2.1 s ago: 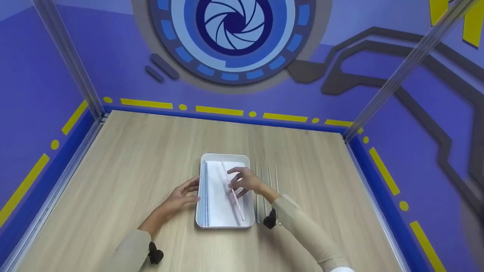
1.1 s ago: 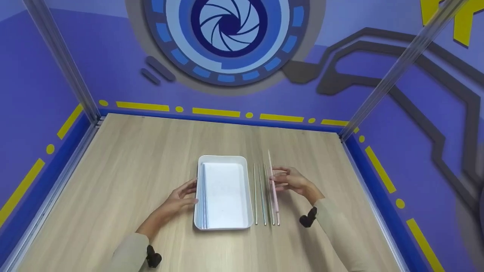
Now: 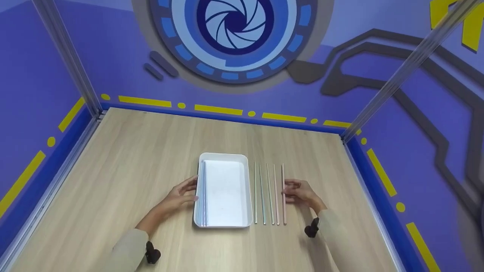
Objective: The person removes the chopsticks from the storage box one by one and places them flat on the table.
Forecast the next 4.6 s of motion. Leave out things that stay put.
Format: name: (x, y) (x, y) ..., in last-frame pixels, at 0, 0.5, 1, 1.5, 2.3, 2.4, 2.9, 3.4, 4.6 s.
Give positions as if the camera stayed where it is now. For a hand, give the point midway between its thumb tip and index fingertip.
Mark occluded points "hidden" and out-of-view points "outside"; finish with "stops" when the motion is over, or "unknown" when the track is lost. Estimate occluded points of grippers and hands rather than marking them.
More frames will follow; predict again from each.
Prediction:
light blue chopstick: (205, 193) (205, 193) (205, 193) (205, 193) (205, 193) (205, 193) (205, 193) (212, 193) (227, 190)
right hand: (287, 188) (285, 190) (285, 188) (268, 178) (225, 183) (221, 184) (210, 188) (213, 190) (228, 184)

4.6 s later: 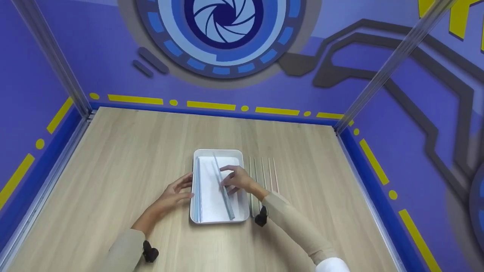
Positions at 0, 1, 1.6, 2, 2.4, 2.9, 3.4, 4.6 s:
light blue chopstick: (222, 186) (243, 178) (269, 177) (279, 180) (285, 186) stops
right hand: (224, 180) (245, 171) (271, 171) (281, 174) (288, 179) (287, 181) (287, 182) (215, 178)

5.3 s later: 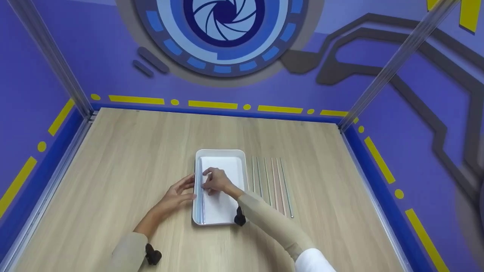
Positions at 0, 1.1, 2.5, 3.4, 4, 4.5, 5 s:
lavender chopstick: (203, 190) (225, 190) (264, 178) (296, 188) stops
right hand: (206, 183) (223, 183) (266, 164) (298, 178) (297, 179) (296, 180) (292, 174)

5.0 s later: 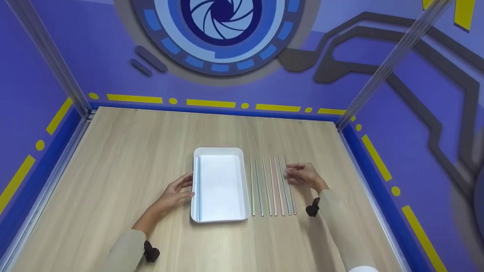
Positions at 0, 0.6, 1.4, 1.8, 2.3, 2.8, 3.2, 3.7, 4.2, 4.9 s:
light blue chopstick: (200, 188) (200, 188) (199, 188) (207, 188) (221, 190) (223, 187) (225, 184) (235, 176) (251, 174) (273, 175)
right hand: (290, 171) (237, 169) (203, 180) (209, 181) (217, 183) (221, 180) (225, 172) (236, 165) (252, 164) (275, 165)

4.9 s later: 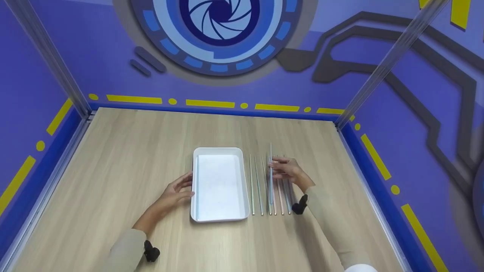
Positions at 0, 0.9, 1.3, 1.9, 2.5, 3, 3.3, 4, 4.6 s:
light blue chopstick: (271, 173) (295, 178) (297, 178) (292, 173) (281, 177) stops
right hand: (274, 164) (297, 173) (299, 176) (297, 176) (294, 169) (252, 163) (228, 172) (206, 176) (203, 178)

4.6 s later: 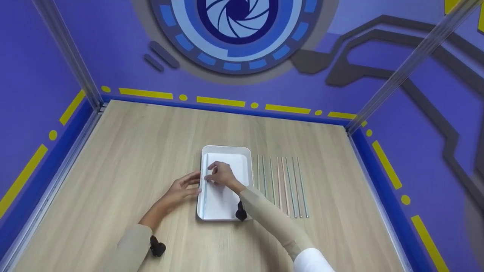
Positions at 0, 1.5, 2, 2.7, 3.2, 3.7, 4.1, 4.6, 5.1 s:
light blue chopstick: (206, 186) (229, 184) (237, 178) (269, 174) (296, 177) (307, 184) (308, 184) (311, 188) (312, 188)
right hand: (211, 176) (229, 175) (238, 166) (271, 163) (297, 166) (308, 173) (308, 175) (311, 178) (311, 178)

